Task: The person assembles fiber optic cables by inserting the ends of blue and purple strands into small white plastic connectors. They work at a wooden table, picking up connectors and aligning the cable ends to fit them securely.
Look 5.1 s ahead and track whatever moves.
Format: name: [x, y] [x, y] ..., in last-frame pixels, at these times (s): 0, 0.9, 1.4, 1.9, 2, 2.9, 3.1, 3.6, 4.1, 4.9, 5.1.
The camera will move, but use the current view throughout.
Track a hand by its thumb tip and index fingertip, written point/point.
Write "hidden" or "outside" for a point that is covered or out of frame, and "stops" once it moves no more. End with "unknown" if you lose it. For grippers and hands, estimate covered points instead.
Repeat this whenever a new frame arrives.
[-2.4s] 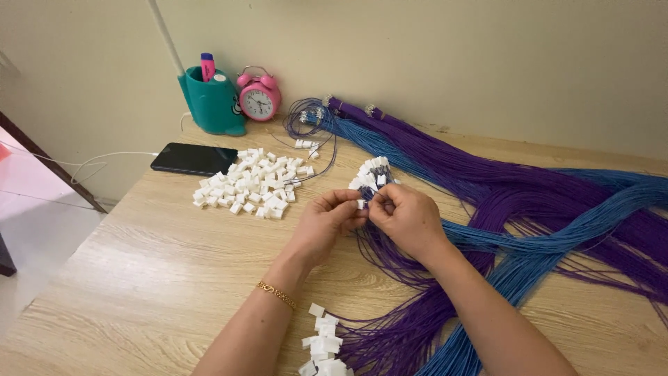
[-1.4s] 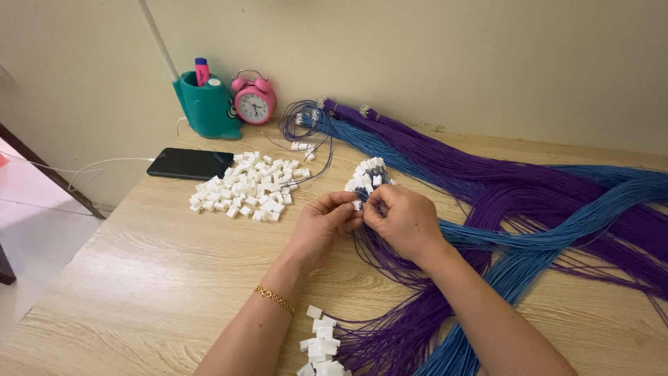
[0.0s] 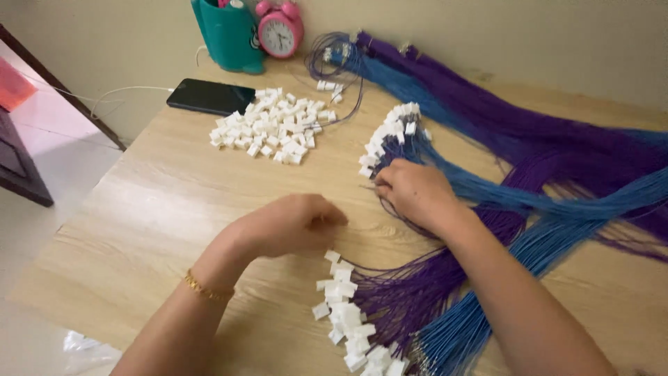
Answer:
bundle of assembled blue and purple cables with connectors: [395, 134] [408, 122] [403, 121] [404, 123] stops
left hand: [334, 244]/[344, 226] [375, 158]/[383, 142] [374, 156]/[382, 143] [373, 155]/[380, 142] [372, 149]/[380, 143] [373, 142]/[377, 157] [375, 142]/[377, 156] [379, 143]/[378, 158] [377, 142]/[380, 158] [380, 144]/[381, 153] [368, 150]/[365, 141]
right hand: [377, 190]/[382, 188] [400, 153]/[397, 144] [396, 155]/[392, 154] [398, 153]/[395, 153] [398, 153]/[395, 153] [396, 159]/[401, 157] [400, 159]/[403, 157] [397, 160]/[406, 158] [396, 158]/[402, 160] [397, 140]/[396, 142] [388, 170]/[378, 168]

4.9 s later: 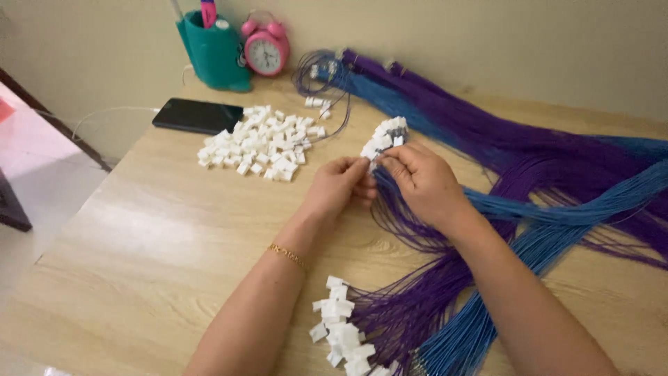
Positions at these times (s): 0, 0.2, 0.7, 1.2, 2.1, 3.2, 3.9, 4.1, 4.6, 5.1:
white connector on purple strand: [335, 283] [335, 283] [331, 282] [333, 212] [358, 159] [364, 159] [363, 161] [364, 162] [368, 164] [369, 167]
bundle of assembled blue and purple cables with connectors: [386, 139] [386, 141] [390, 141] [396, 123] [391, 122] stops
left hand: [367, 158]/[368, 167] [355, 165]/[351, 156] [326, 289]/[348, 279] [331, 217]/[344, 211] [363, 163]/[363, 150] [362, 160]/[367, 151] [361, 162]/[367, 152] [362, 163]/[367, 153] [365, 166]/[369, 155] [371, 167]/[372, 159]
right hand: [383, 155]/[382, 157] [375, 184]/[365, 181] [389, 167]/[384, 168] [392, 147]/[393, 146] [382, 157]/[379, 155] [387, 166]/[388, 167] [392, 165]/[393, 167] [390, 166]/[393, 169] stops

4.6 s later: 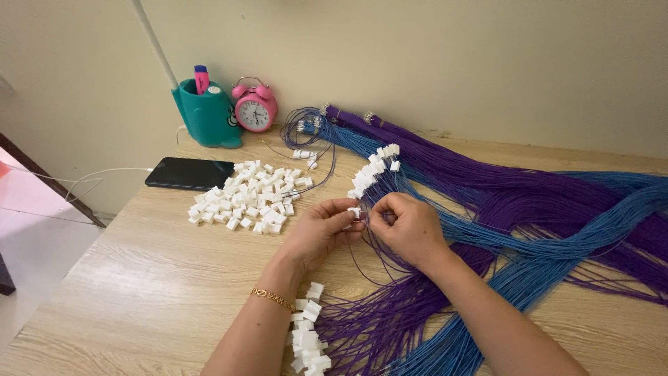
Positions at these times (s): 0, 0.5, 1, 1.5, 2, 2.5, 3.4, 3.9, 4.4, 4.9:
small bunch of blue strands: hidden hidden hidden hidden [423, 375] [442, 262] [368, 211] [371, 211] [373, 211] [378, 213]
right hand: [373, 213]/[376, 216] [371, 214]/[374, 217] [384, 203]/[383, 195] [428, 360]/[428, 343] [434, 374]/[439, 362] [443, 274]/[444, 285] [364, 223]/[367, 219] [367, 218]/[367, 216] [366, 217]/[367, 216] [368, 217]/[370, 222]

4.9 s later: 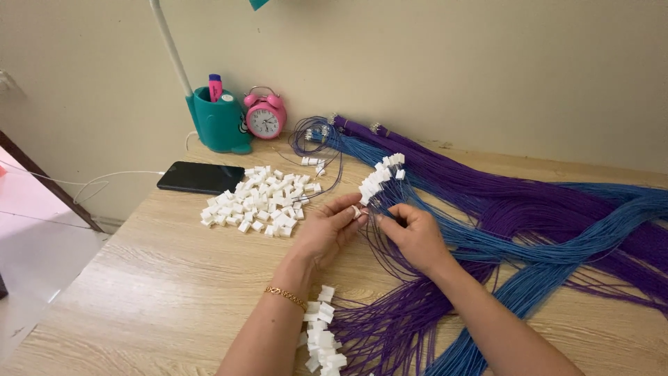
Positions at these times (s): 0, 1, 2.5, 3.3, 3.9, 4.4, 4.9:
white connector on purple strand: [357, 211] [361, 213] [369, 218] hidden hidden hidden [357, 227]
left hand: [357, 210]/[359, 198] [358, 210]/[357, 197] [368, 216]/[366, 204] [369, 207]/[370, 203] [367, 212]/[368, 213] [367, 211]/[366, 211] [349, 293]/[337, 277]

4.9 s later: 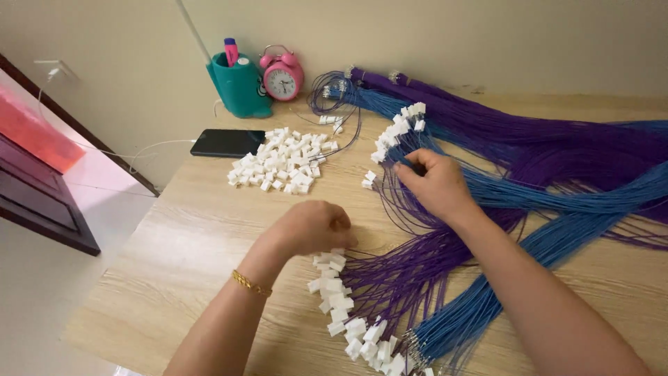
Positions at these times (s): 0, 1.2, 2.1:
white connector on purple strand: [338, 251] [381, 160] [382, 163]
small bunch of blue strands: [401, 160] [415, 158] [413, 159]
left hand: [358, 243]/[349, 230] [374, 160]/[379, 153] [375, 164]/[379, 157]
right hand: [400, 170]/[401, 171] [403, 166]/[407, 164] [402, 166]/[418, 179]

